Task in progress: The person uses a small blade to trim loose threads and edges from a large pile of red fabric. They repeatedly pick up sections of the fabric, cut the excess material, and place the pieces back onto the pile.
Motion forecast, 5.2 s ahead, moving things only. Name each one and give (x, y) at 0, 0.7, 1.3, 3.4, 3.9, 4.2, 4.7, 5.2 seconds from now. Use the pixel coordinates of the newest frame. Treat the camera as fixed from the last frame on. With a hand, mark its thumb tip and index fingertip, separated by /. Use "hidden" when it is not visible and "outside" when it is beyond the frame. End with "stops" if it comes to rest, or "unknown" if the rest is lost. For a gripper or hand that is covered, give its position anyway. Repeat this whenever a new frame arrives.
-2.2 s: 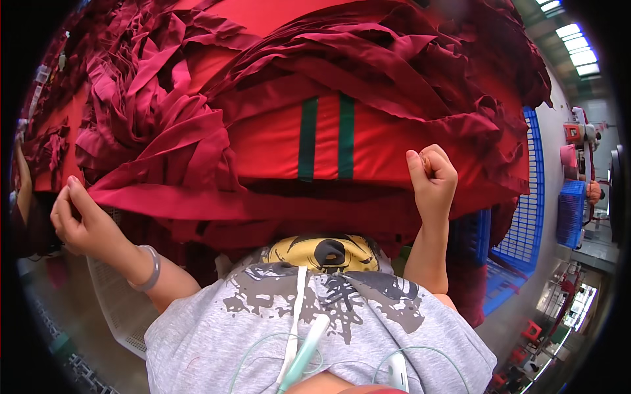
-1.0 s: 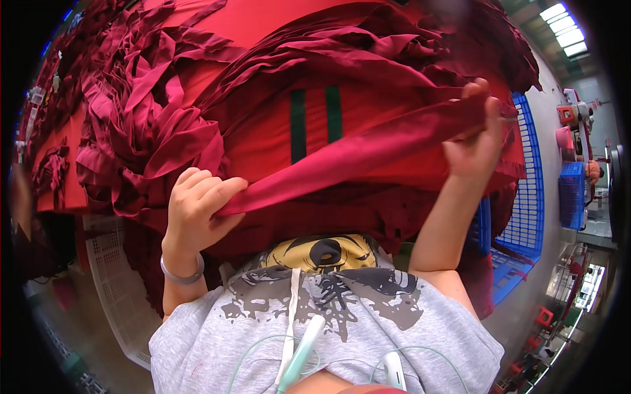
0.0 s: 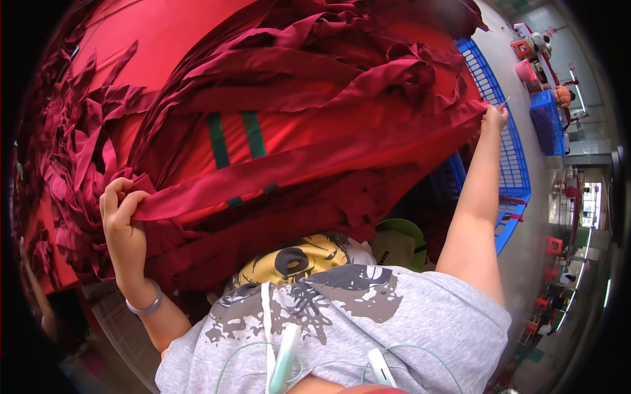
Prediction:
small blade with orange handle: (502, 105) (267, 176) (280, 148) (263, 162) (261, 175) (263, 152) (253, 136) (248, 152)
dark red fabric strip: (291, 164) (279, 172) (264, 175) stops
left hand: (134, 213)/(143, 189) (242, 216)/(236, 182) (264, 211)/(253, 178) (259, 211)/(258, 181) stops
right hand: (485, 105)/(497, 104) (286, 197)/(270, 168) (283, 168)/(278, 146) (278, 190)/(267, 174) (279, 194)/(267, 177) (272, 173)/(262, 150) (261, 144)/(267, 140) (260, 156)/(260, 149)

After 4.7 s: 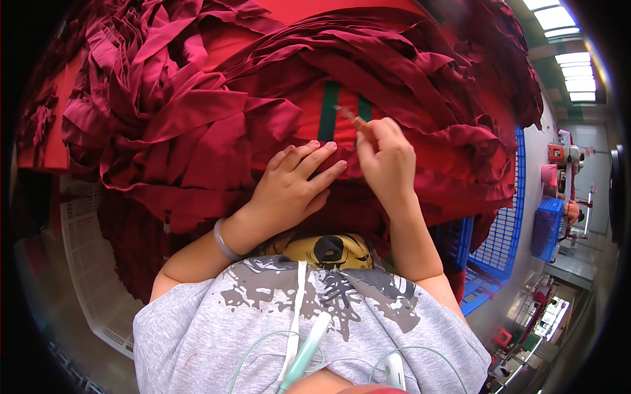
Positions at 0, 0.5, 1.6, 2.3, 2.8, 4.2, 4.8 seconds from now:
small blade with orange handle: (358, 123) (345, 134) (499, 240) hidden hidden hidden (472, 153)
dark red fabric strip: hidden hidden (401, 119) (369, 170) (352, 165) (366, 162) (355, 166)
left hand: (323, 191)/(343, 164) (322, 188)/(342, 164) (357, 140)/(373, 115) (277, 144)/(268, 138) (253, 146)/(262, 142) (301, 142)/(292, 131) (306, 170)/(320, 155)
right hand: (363, 134)/(368, 133) (355, 143)/(358, 137) (510, 214)/(545, 230) (524, 195)/(526, 184) (508, 173)/(507, 178) (516, 192)/(513, 185) (459, 169)/(473, 150)

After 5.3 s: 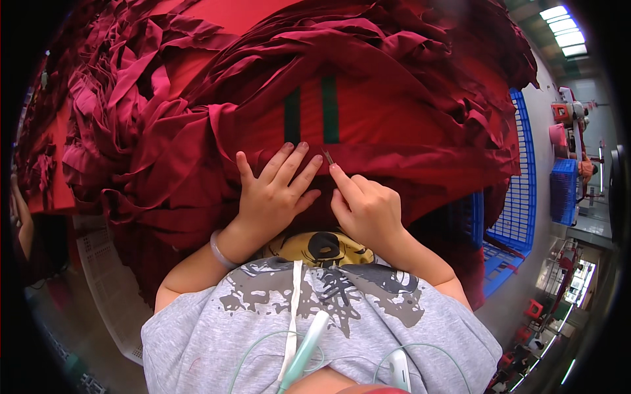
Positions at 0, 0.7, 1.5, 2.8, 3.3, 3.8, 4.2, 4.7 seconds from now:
small blade with orange handle: (331, 164) (335, 140) (326, 165) (331, 155) (428, 151) (425, 169) (365, 166) (546, 153)
dark red fabric strip: (330, 159) (325, 156) (328, 156) (321, 158) (320, 188) hidden hidden hidden
dark red fabric strip: hidden hidden hidden hidden hidden (301, 67) (312, 118) (345, 119)
left hand: (314, 189)/(317, 157) (308, 190)/(308, 159) (308, 187)/(315, 161) (311, 170)/(308, 152) (123, 163)/(115, 158) (250, 77)/(244, 78) (245, 166)/(240, 150) (222, 143)/(221, 124)
right hand: (342, 189)/(338, 164) (337, 176)/(332, 152) (337, 191)/(331, 166) (322, 164)/(322, 166) (410, 141)/(411, 143) (413, 161)/(415, 161) (339, 165)/(343, 189) (541, 126)/(531, 109)

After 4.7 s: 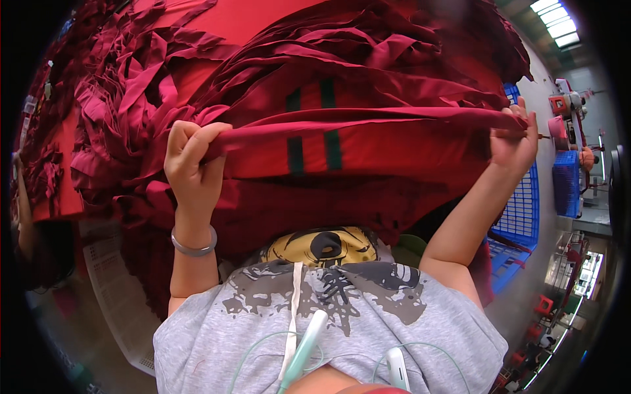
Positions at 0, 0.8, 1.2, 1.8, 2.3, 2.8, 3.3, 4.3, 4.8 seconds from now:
small blade with orange handle: (538, 137) (540, 161) (541, 162) (542, 162) (541, 166) (541, 171) (521, 161) (334, 160) (336, 163)
dark red fabric strip: (340, 118) (332, 179) (326, 143) (336, 146) (338, 160) (344, 143) (328, 158) stops
left hand: (228, 145)/(227, 126) (199, 154)/(184, 164) (188, 139)/(175, 144) (171, 149)/(165, 155) (208, 160)/(185, 122) (219, 133)/(211, 133) (254, 165)/(255, 148) (316, 184)/(316, 151) (317, 185)/(318, 152)
right hand: (530, 111)/(520, 96) (522, 154)/(525, 154) (511, 143)/(509, 140) (527, 150)/(529, 149) (524, 179)/(522, 174) (536, 162)/(532, 163) (519, 146)/(518, 143) (345, 187)/(341, 163) (345, 180)/(341, 159)

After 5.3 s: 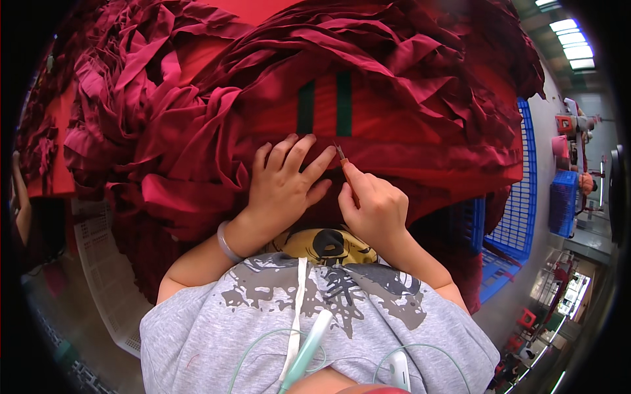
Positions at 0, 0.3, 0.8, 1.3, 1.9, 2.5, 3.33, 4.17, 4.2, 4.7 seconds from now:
small blade with orange handle: (344, 162) (363, 141) (330, 151) (340, 143) (402, 133) (410, 177) (514, 149) (545, 216) (540, 201) hidden
dark red fabric strip: (335, 153) (336, 152) (336, 151) (336, 152) (333, 174) (334, 161) (334, 161) hidden hidden hidden
dark red fabric strip: hidden hidden hidden hidden hidden (315, 64) (359, 163) (366, 176) (359, 170) (351, 153)
left hand: (322, 181)/(331, 150) (323, 182)/(328, 150) (317, 179)/(321, 146) (317, 182)/(326, 153) (266, 185)/(266, 181) (301, 107)/(299, 77) (238, 205)/(225, 202) (258, 181)/(245, 187) (247, 170)/(235, 178) (226, 128)/(218, 117)
right hand: (350, 184)/(348, 160) (358, 165)/(363, 142) (340, 172)/(343, 149) (347, 170)/(348, 147) (397, 154)/(402, 129) (390, 179)/(399, 179) (515, 127)/(488, 89) (537, 197)/(534, 195) (535, 194)/(532, 191) (526, 175)/(529, 177)

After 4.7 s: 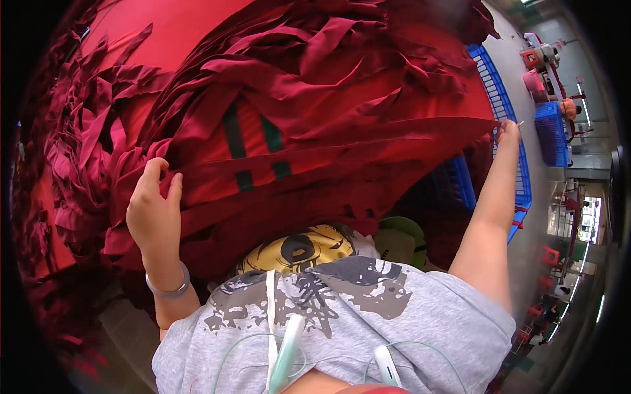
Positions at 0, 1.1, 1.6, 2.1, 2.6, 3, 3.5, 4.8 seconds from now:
small blade with orange handle: hidden hidden hidden (289, 164) (288, 174) (289, 174) (290, 169) (274, 151)
dark red fabric strip: (306, 156) (317, 151) (310, 148) (284, 160) (281, 160) (281, 161) (280, 161) (274, 162)
left hand: (175, 173)/(165, 165) (159, 176)/(159, 171) (227, 201)/(225, 173) (274, 202)/(270, 166) (274, 201)/(272, 165) (276, 201)/(273, 166) (275, 199)/(273, 166) (267, 196)/(262, 165)
right hand: (504, 121)/(507, 122) (514, 126)/(511, 121) (490, 102)/(494, 102) (303, 192)/(291, 170) (300, 192)/(289, 169) (299, 191)/(290, 171) (301, 197)/(290, 172) (284, 181)/(275, 157)

